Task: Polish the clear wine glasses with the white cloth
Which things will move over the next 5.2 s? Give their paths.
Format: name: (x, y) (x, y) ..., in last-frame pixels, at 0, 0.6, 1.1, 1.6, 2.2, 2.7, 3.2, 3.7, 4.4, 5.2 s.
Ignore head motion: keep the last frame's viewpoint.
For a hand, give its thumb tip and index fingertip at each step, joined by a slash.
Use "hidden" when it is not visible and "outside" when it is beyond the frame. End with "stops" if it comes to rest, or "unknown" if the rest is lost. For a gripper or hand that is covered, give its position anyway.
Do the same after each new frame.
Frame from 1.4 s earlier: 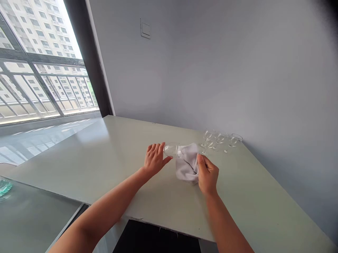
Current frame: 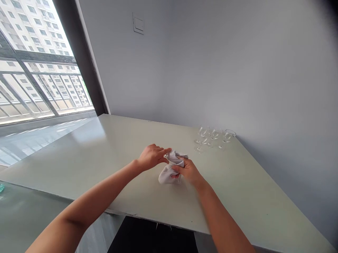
white cloth: (172, 169) (164, 172) (164, 171) (169, 169) (190, 152) (178, 152) (175, 141) (163, 154) (162, 159) (169, 153)
clear wine glass: (169, 157) (163, 161) (164, 163) (155, 167) (164, 154) (177, 153) (171, 142) (167, 144) (155, 145) (155, 141)
left hand: (168, 160)/(170, 152) (162, 162)/(162, 160) (163, 160)/(165, 156) (154, 169)/(145, 170) (162, 153)/(167, 159) (169, 157)/(167, 160) (165, 152)/(165, 144) (162, 151)/(164, 144) (163, 145)/(160, 142) (156, 139)/(156, 135)
right hand: (174, 166)/(170, 160) (168, 170)/(164, 167) (169, 165)/(167, 166) (167, 175)/(159, 171) (190, 158)/(182, 149) (172, 162)/(171, 151) (184, 134)/(180, 138) (164, 148)/(162, 148) (160, 157)/(160, 156) (171, 146)/(169, 150)

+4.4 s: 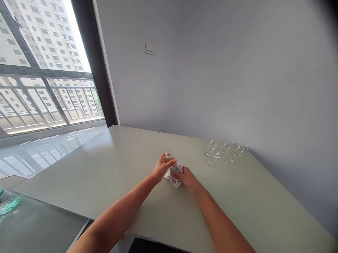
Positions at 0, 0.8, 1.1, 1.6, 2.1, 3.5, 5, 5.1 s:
white cloth: (175, 174) (182, 168) (176, 167) (177, 178) (185, 184) (183, 181) (183, 176) (184, 176)
clear wine glass: (168, 160) (171, 157) (167, 155) (168, 155) (222, 154) (229, 157) stops
left hand: (177, 160)/(172, 156) (170, 155)/(169, 149) (169, 155)/(163, 149) (175, 162)/(166, 150) (187, 190)/(188, 169) (183, 173)/(182, 165) (172, 169)/(171, 169) (174, 172)/(172, 168)
right hand: (174, 172)/(173, 171) (184, 161)/(182, 164) (183, 162)/(177, 164) (180, 167)/(181, 165) (210, 157)/(207, 159) (184, 180)/(186, 170) (191, 164)/(191, 165) (195, 163)/(195, 164)

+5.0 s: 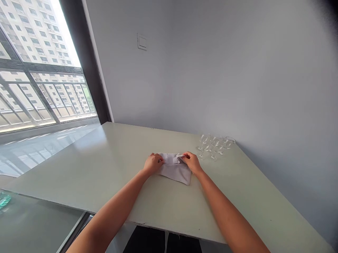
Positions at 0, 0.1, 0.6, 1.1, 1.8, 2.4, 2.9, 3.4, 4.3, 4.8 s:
white cloth: (175, 168) (176, 168) (174, 167) (176, 156) (173, 174) (171, 176) (178, 169) (150, 140) (111, 168) (181, 177)
left hand: (164, 162)/(164, 162) (166, 165)/(164, 161) (161, 156)/(163, 157) (160, 141)/(164, 142) (156, 158)/(157, 159) (166, 185)/(171, 172) (185, 184)/(185, 168) (151, 145)/(155, 141) (113, 175)/(117, 164) (176, 179)/(179, 166)
right hand: (182, 157)/(182, 158) (186, 156)/(186, 157) (190, 153)/(190, 153) (199, 148)/(199, 148) (191, 163)/(190, 162) (185, 188)/(180, 187) (188, 183)/(186, 190) (189, 184)/(188, 191) (189, 185)/(188, 190) (187, 176)/(182, 172)

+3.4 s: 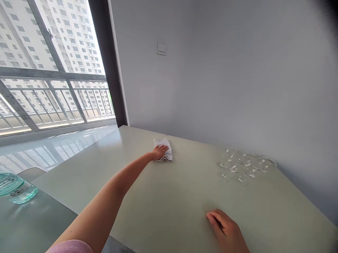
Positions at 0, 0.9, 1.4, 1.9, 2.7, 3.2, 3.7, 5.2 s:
white cloth: (164, 150) (121, 178) (202, 214) (226, 215) outside (251, 240) stops
clear wine glass: (225, 164) (225, 164) (225, 164) (225, 164) (225, 164) (230, 166) (197, 164) (146, 139)
clear wine glass: (230, 157) (230, 157) (230, 157) (230, 157) (230, 157) (230, 157) (230, 157) (188, 156)
left hand: (164, 154)/(168, 149) (123, 184)/(128, 172) (192, 203)/(197, 187) (184, 187)/(183, 176) (186, 188)/(186, 178) (184, 186)/(184, 177) (190, 173)/(189, 167) (174, 162)/(174, 159)
right hand: (210, 216)/(208, 225) (211, 219)/(209, 225) (207, 205)/(200, 197) (214, 208)/(209, 195) outside/(287, 241) (226, 176)/(227, 172) (194, 172)/(193, 173) (183, 163)/(183, 163)

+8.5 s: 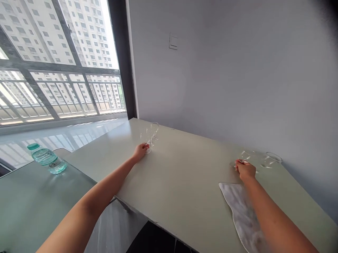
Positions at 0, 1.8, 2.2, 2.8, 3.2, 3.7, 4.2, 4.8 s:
white cloth: (241, 214) (241, 214) (241, 214) (241, 214) (241, 214) (228, 209) (188, 157) (289, 201)
clear wine glass: (244, 159) (140, 148) stops
wide clear wine glass: (272, 160) (269, 162) (244, 156) (158, 167) (134, 160) (130, 158) stops
left hand: (147, 149)/(149, 147) (134, 155)/(133, 148) (124, 153)/(120, 148) (163, 175)/(162, 169) (138, 165)/(138, 160) (132, 167)/(130, 156) (128, 177)/(122, 167) (129, 177)/(123, 168)
right hand: (234, 159)/(236, 160) (258, 169)/(262, 166) (233, 160)/(233, 160) (161, 179)/(159, 165) (219, 187)/(215, 177) (223, 216)/(218, 197) (182, 158)/(180, 152) (276, 192)/(277, 185)

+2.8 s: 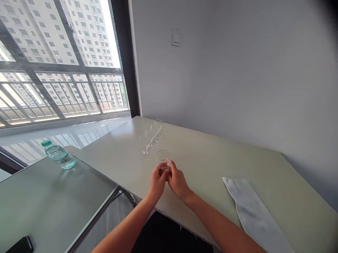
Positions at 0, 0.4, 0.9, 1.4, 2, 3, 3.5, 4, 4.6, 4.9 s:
white cloth: (252, 211) (252, 211) (231, 200) (191, 152) (291, 193) (195, 184) (193, 176) (224, 167) (195, 164) (197, 165)
wide clear wine glass: (164, 160) (140, 154) (136, 153) (136, 153) (136, 153) (137, 154) (149, 155) (192, 148) (191, 151) (195, 155)
left hand: (169, 168)/(168, 163) (144, 159)/(143, 155) (138, 162)/(136, 151) (135, 171)/(129, 162) (136, 171)/(130, 162) (141, 161)/(129, 153) (155, 161)/(152, 157) (194, 154)/(189, 144) (190, 156)/(192, 147) (192, 157)/(198, 150)
right hand: (166, 172)/(165, 159) (223, 179)/(218, 171) (226, 206)/(221, 189) (186, 153)/(183, 148) (278, 185)/(280, 179) (191, 191)/(187, 176) (192, 169)/(189, 169) (230, 159)/(219, 154) (195, 161)/(192, 155) (197, 162)/(194, 161)

